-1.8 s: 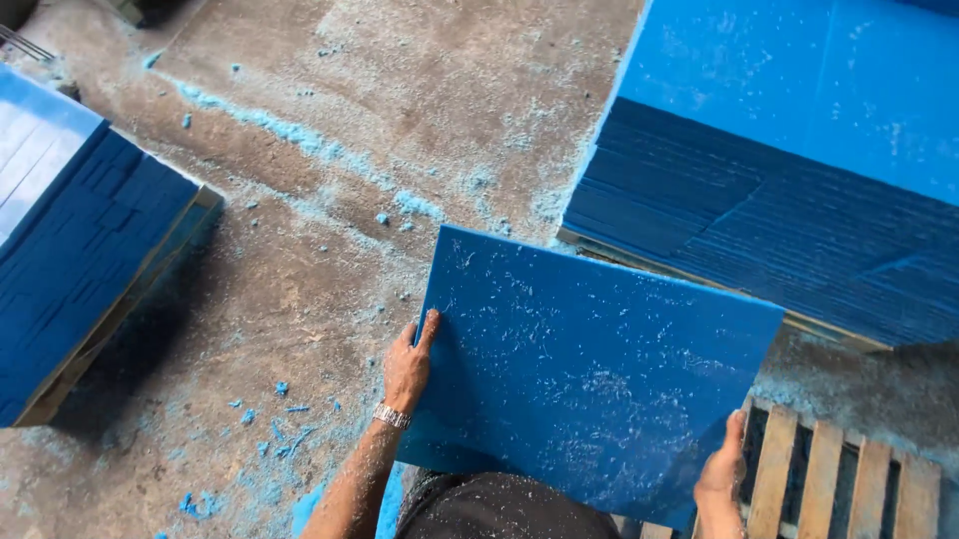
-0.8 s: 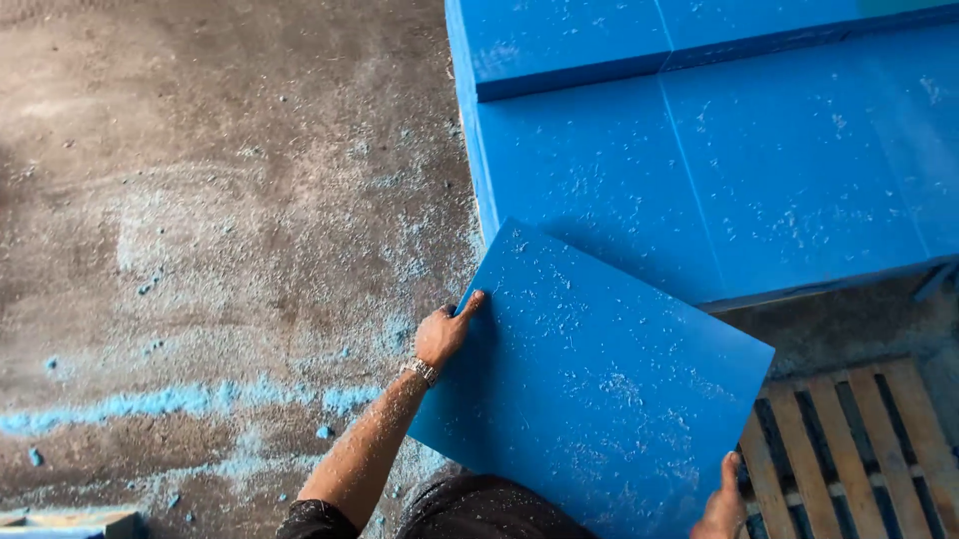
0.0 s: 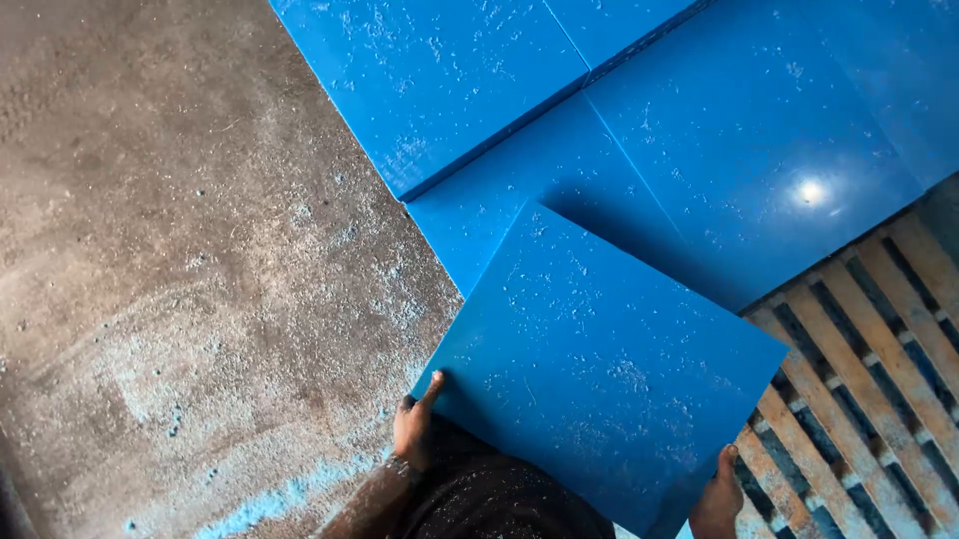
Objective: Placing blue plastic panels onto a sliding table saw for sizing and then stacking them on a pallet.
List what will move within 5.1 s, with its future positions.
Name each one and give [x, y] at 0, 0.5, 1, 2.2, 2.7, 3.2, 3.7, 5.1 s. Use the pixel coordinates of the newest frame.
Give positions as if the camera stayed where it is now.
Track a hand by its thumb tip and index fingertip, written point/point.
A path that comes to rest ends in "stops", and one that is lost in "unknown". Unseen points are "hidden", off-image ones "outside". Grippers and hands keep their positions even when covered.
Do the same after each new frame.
square blue plastic panel: [599, 370] [597, 284] [593, 228] [613, 139] [699, 13] outside hidden hidden
left hand: [437, 377]/[431, 389] [456, 218]/[448, 227] [495, 131]/[477, 132] [520, 64]/[487, 62] [544, 27]/[540, 22] [479, 126]/[481, 135] [512, 60]/[510, 65] [530, 14]/[527, 22]
right hand: [734, 452]/[710, 444] [676, 388]/[659, 388] [615, 322]/[611, 351] [629, 209]/[638, 242] [727, 27]/[706, 66] [550, 109]/[560, 119] [575, 65]/[588, 30] [582, 46]/[597, 3]

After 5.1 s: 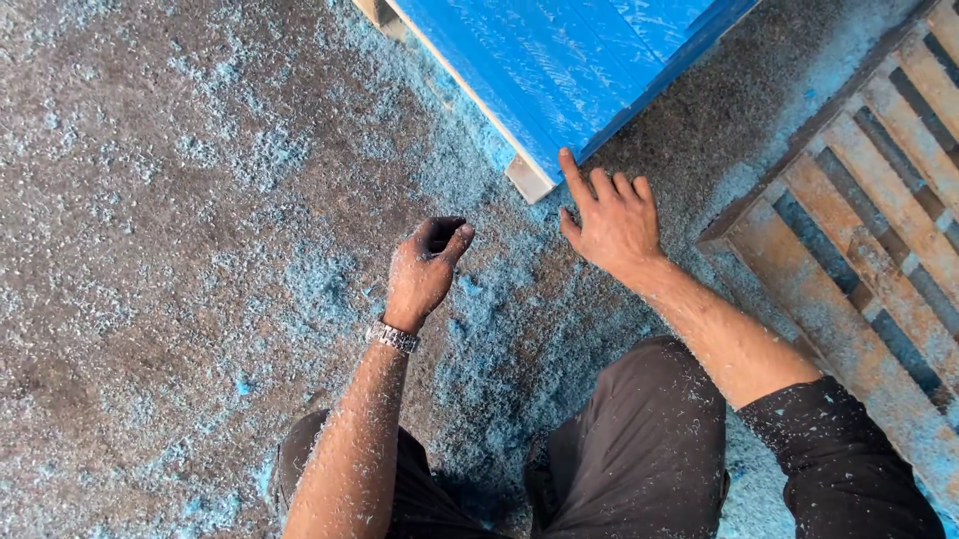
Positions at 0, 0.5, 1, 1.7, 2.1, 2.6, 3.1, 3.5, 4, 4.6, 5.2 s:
left hand: [467, 230]/[460, 226] [464, 229]/[458, 226] [463, 224]/[458, 221] [467, 222]/[461, 218] [462, 215]/[457, 211] [459, 216]/[454, 212] [454, 215]/[450, 211] [454, 214]/[450, 211] [448, 207]/[445, 204] [444, 201]/[440, 198] [442, 198]/[439, 196]
right hand: [567, 214]/[567, 149] [575, 200]/[583, 131] [578, 193]/[597, 121] [585, 168]/[621, 88] [590, 143]/[633, 54] [598, 115]/[647, 13] [613, 80]/outside [621, 51]/outside [629, 8]/outside outside outside

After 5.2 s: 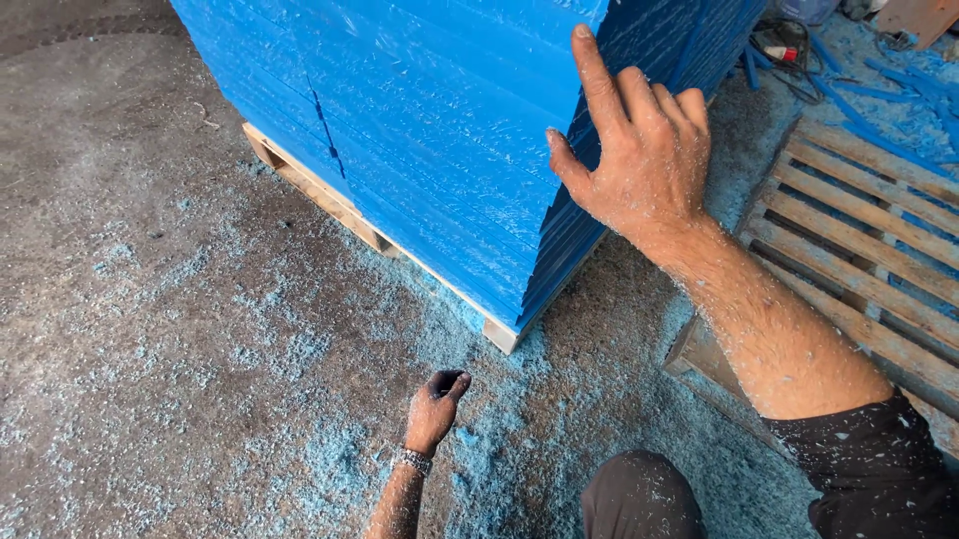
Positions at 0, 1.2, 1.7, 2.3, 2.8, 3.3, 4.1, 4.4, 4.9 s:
left hand: [465, 378]/[462, 375] [450, 447]/[449, 444] unknown
right hand: [554, 137]/[591, 42] [508, 140]/[539, 16] unknown

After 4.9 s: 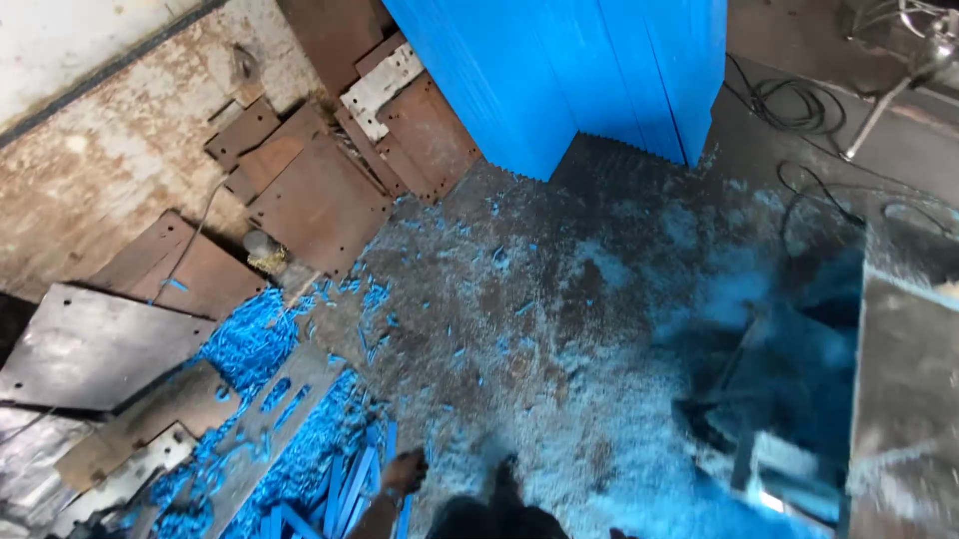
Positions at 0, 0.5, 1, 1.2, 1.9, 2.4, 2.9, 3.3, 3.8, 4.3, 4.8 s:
long blue plastic panel: [527, 67] [527, 67] [527, 67] [527, 67] [504, 65] [498, 57] [500, 40] [511, 9] [558, 91] [546, 71] [528, 208]
right hand: [602, 501]/[599, 517] [623, 377]/[627, 387] [656, 266]/[655, 281] [614, 186]/[619, 197] [494, 56]/[488, 33] [484, 49]/[478, 28] [493, 45]/[489, 27] [533, 45]/[541, 51] [567, 101]/[583, 104] [548, 123]/[562, 125] [532, 199]/[540, 195]

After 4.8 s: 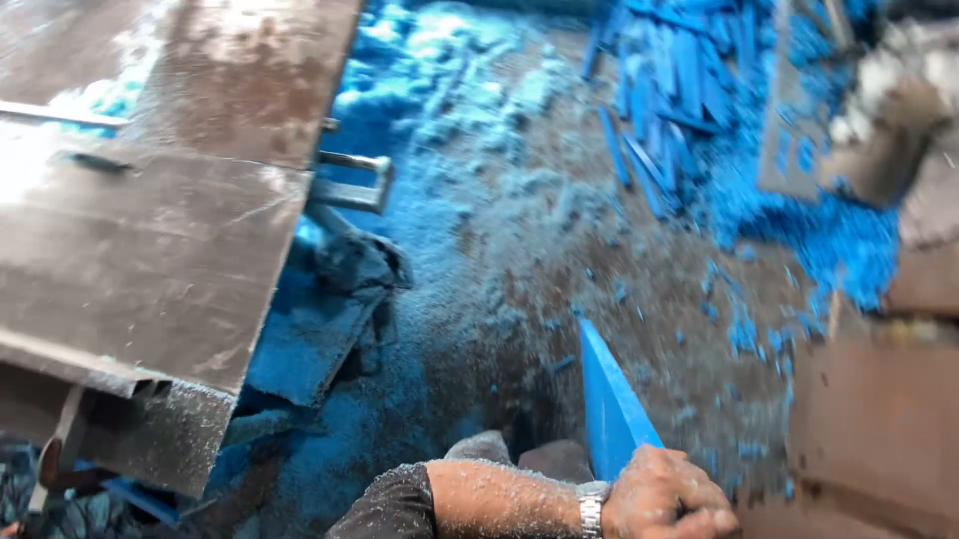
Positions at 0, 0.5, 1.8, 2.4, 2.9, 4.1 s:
long blue plastic panel: [617, 419] [436, 139] [310, 8] [276, 63] [223, 89] [369, 420]
left hand: [716, 522]/[711, 523] [540, 233]/[549, 221] [284, 166]/[297, 177] [229, 265]/[243, 268] [201, 221]/[225, 233] [282, 119]/[284, 133]

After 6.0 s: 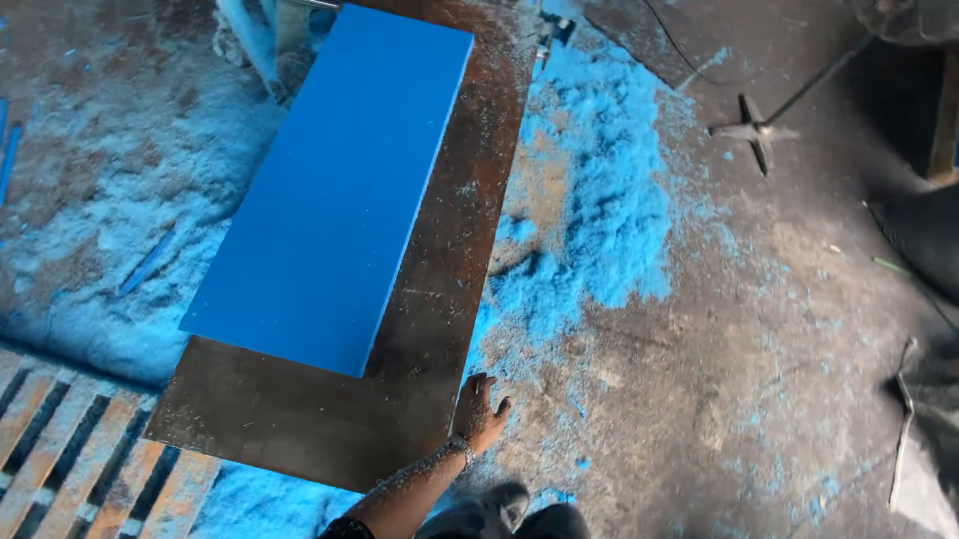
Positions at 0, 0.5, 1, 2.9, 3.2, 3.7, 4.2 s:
long blue plastic panel: [337, 183] [337, 183] [333, 175] [404, 150] [391, 119] [381, 116] [400, 121]
left hand: [505, 397]/[490, 376] [357, 258]/[339, 255] [225, 266]/[191, 293] unknown

